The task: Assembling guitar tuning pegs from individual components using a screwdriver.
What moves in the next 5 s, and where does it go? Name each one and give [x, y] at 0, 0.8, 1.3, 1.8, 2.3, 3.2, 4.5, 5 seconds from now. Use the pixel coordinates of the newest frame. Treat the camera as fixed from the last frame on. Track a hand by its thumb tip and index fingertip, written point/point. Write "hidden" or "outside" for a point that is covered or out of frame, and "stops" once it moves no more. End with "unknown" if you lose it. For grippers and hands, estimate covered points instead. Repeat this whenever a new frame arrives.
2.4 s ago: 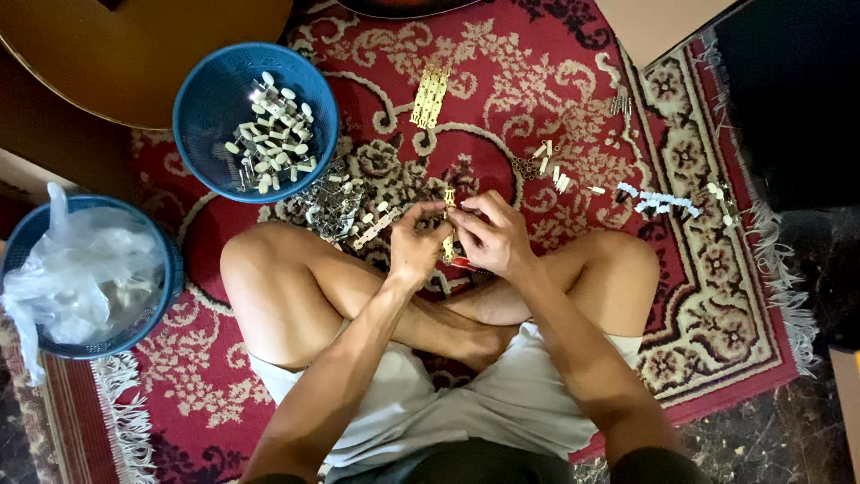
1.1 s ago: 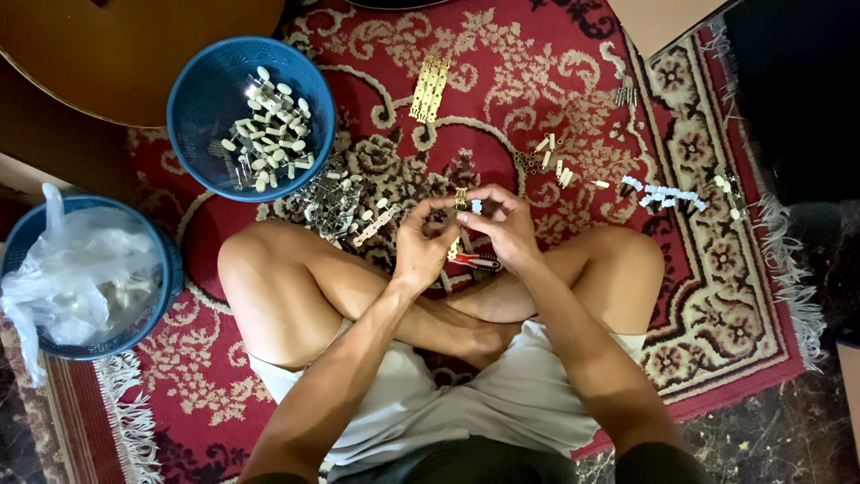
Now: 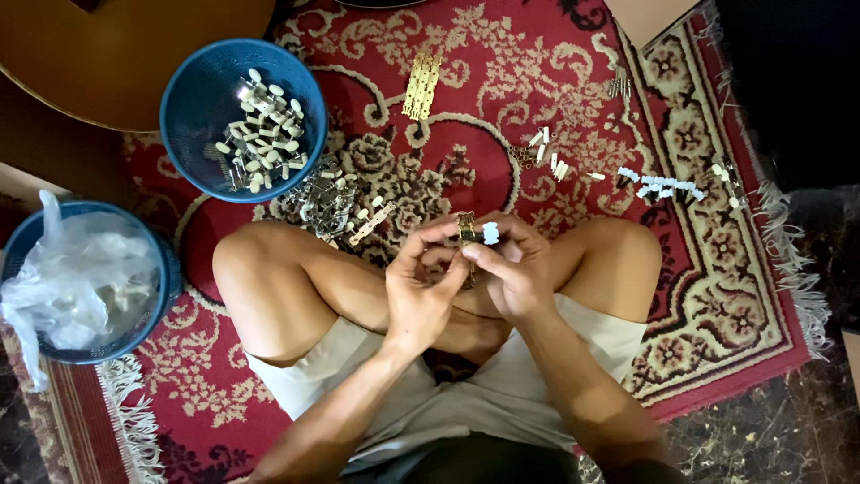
gold tuner plate with white knob: [468, 235] [470, 240] [477, 250] [467, 245] [471, 248] [464, 254] [470, 251] [473, 256]
left hand: [465, 259]/[456, 231] [467, 263]/[461, 239] [473, 273]/[466, 248] [467, 268]/[459, 244] [470, 271]/[460, 246] [468, 278]/[456, 252] stops
right hand: [465, 249]/[477, 234] [467, 255]/[483, 246] [476, 269]/[494, 254] [462, 260]/[479, 243] [461, 259]/[475, 246] [466, 266]/[475, 248] [469, 267]/[480, 260] [474, 266]/[485, 259]

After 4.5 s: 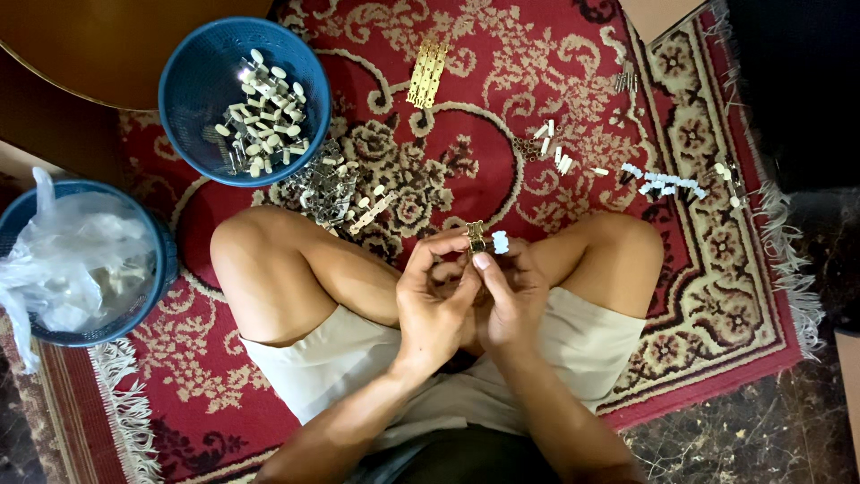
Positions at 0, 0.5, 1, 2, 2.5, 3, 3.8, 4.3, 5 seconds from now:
gold tuner plate with white knob: [477, 243] [481, 248] [481, 249] [474, 253] [475, 246] [463, 238] [445, 269] [455, 267] [456, 260]
left hand: [475, 265]/[466, 243] [475, 266]/[470, 248] [474, 263]/[469, 246] [472, 270]/[466, 241] [469, 266]/[461, 244] [460, 260]/[452, 241] [438, 262]/[449, 243] [446, 274]/[458, 257] [442, 272]/[453, 260]
right hand: [475, 260]/[486, 253] [481, 259]/[492, 252] [482, 259]/[490, 256] [477, 264]/[492, 238] [474, 262]/[475, 265] [464, 256]/[470, 251] [452, 270]/[472, 235] [478, 272]/[480, 269] [481, 280]/[474, 286]

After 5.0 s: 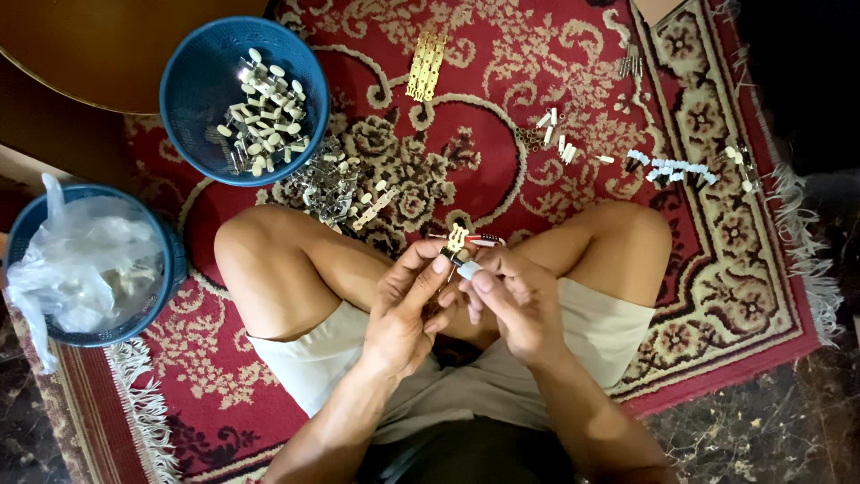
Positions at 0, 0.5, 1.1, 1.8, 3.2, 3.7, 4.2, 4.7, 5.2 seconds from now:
gold tuner plate with white knob: [454, 253] [456, 255] [458, 254] [466, 274] [479, 248] [463, 201] [472, 199] [484, 236] [483, 237]
left hand: [441, 266]/[452, 253] [444, 268]/[455, 255] [450, 270]/[457, 252] [452, 292]/[459, 269] [456, 266]/[463, 249] [455, 206]/[456, 201] [462, 207]/[467, 200] [475, 247]/[483, 246] [476, 247]/[481, 247]
right hand: [479, 273]/[473, 279] [467, 282]/[464, 286] [471, 275]/[462, 290] [471, 287]/[478, 271] [498, 256]/[495, 234] [467, 199]/[467, 201] [481, 204]/[482, 214] [485, 247]/[487, 267] [482, 254]/[479, 266]

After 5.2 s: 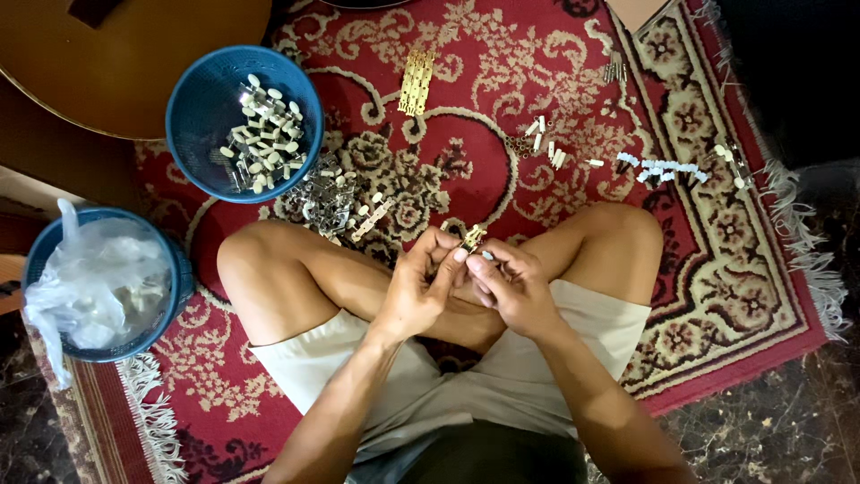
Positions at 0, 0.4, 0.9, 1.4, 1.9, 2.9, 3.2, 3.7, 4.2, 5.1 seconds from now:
gold tuner plate with white knob: [470, 243] [480, 259] [468, 256] [476, 268] [477, 261] [382, 205] [388, 203] [405, 221] [429, 229] [435, 235]
left hand: [463, 253]/[468, 252] [473, 273]/[473, 260] [462, 269]/[472, 253] [460, 276]/[479, 273] [469, 273]/[482, 277] [381, 212]/[387, 215] [388, 210]/[391, 210] [401, 217]/[404, 209] [427, 227]/[422, 220] [435, 229]/[427, 221]
right hand: [471, 260]/[468, 271] [467, 255]/[465, 267] [480, 283]/[480, 289] [467, 293]/[486, 312] [485, 277]/[481, 297] [486, 212]/[481, 210] [449, 236]/[444, 227] [425, 222]/[428, 221] [435, 221]/[433, 225] [435, 227]/[436, 219]

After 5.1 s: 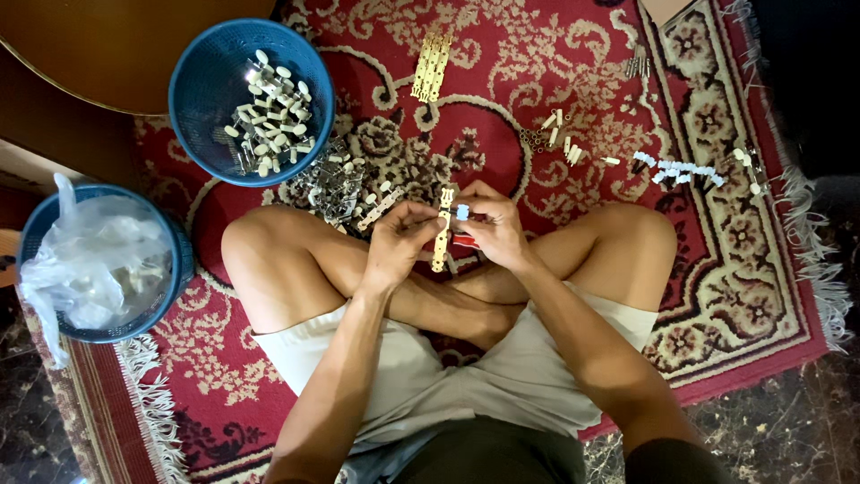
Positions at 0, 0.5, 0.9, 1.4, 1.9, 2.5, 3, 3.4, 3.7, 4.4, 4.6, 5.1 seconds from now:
gold tuner plate with white knob: [443, 226] [429, 223] [429, 225] [435, 227] [437, 230] [438, 228] [435, 229] [438, 230] [436, 232] [465, 255] [470, 265] [449, 256]
left hand: [445, 220]/[436, 212] [430, 217]/[424, 214] [428, 218]/[422, 215] [435, 220]/[427, 217] [437, 223]/[431, 220] [435, 225]/[432, 217] [434, 226]/[429, 221] [435, 226]/[431, 220] [433, 226]/[431, 220] [466, 265]/[460, 250] [467, 275]/[463, 262] [442, 255]/[437, 246]
right hand: [444, 218]/[446, 209] [475, 215]/[475, 203] [483, 233]/[470, 217] [460, 219]/[456, 211] [451, 218]/[442, 218] [449, 217]/[445, 222] [446, 220]/[440, 226] [444, 227]/[445, 234] [453, 223]/[447, 226] [481, 263]/[471, 267] [481, 267]/[476, 267] [525, 238]/[534, 237]

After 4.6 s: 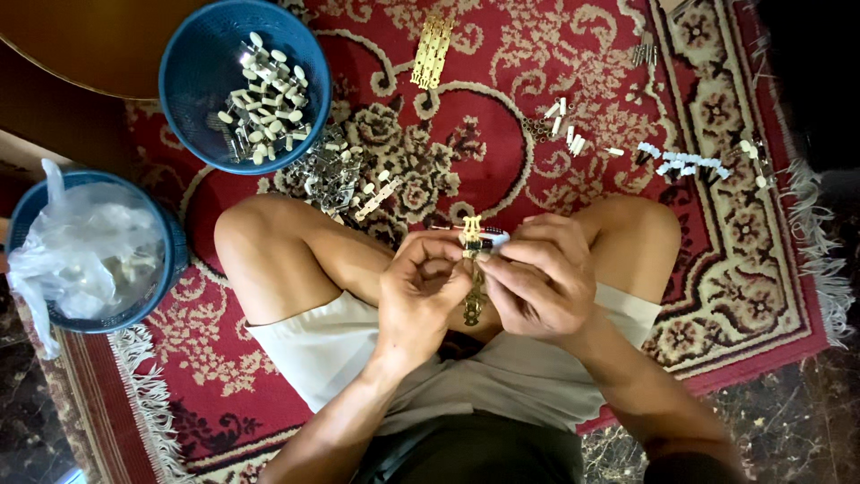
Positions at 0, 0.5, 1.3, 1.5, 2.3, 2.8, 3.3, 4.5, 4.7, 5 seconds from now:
gold tuner plate with white knob: [473, 259] [450, 250] [421, 233] [436, 246] [459, 249] [473, 249] [480, 255] [484, 266] stops
stars-and-stripes screwdriver: [484, 230] [484, 230] [461, 222] [470, 225] stops
left hand: [469, 270]/[466, 256] [443, 249]/[438, 240] [418, 227]/[413, 224] [432, 243]/[426, 239] [455, 268]/[448, 259] [464, 274]/[457, 265] [472, 279]/[467, 271] [479, 280]/[470, 273] stops
right hand: [484, 262]/[480, 263] [529, 232]/[538, 231] [478, 248]/[478, 245] [476, 251]/[474, 245] [482, 273]/[487, 259] [475, 267]/[484, 257] [485, 270]/[505, 273] [492, 277]/[497, 266] [489, 280]/[494, 268] [485, 270]/[495, 265]

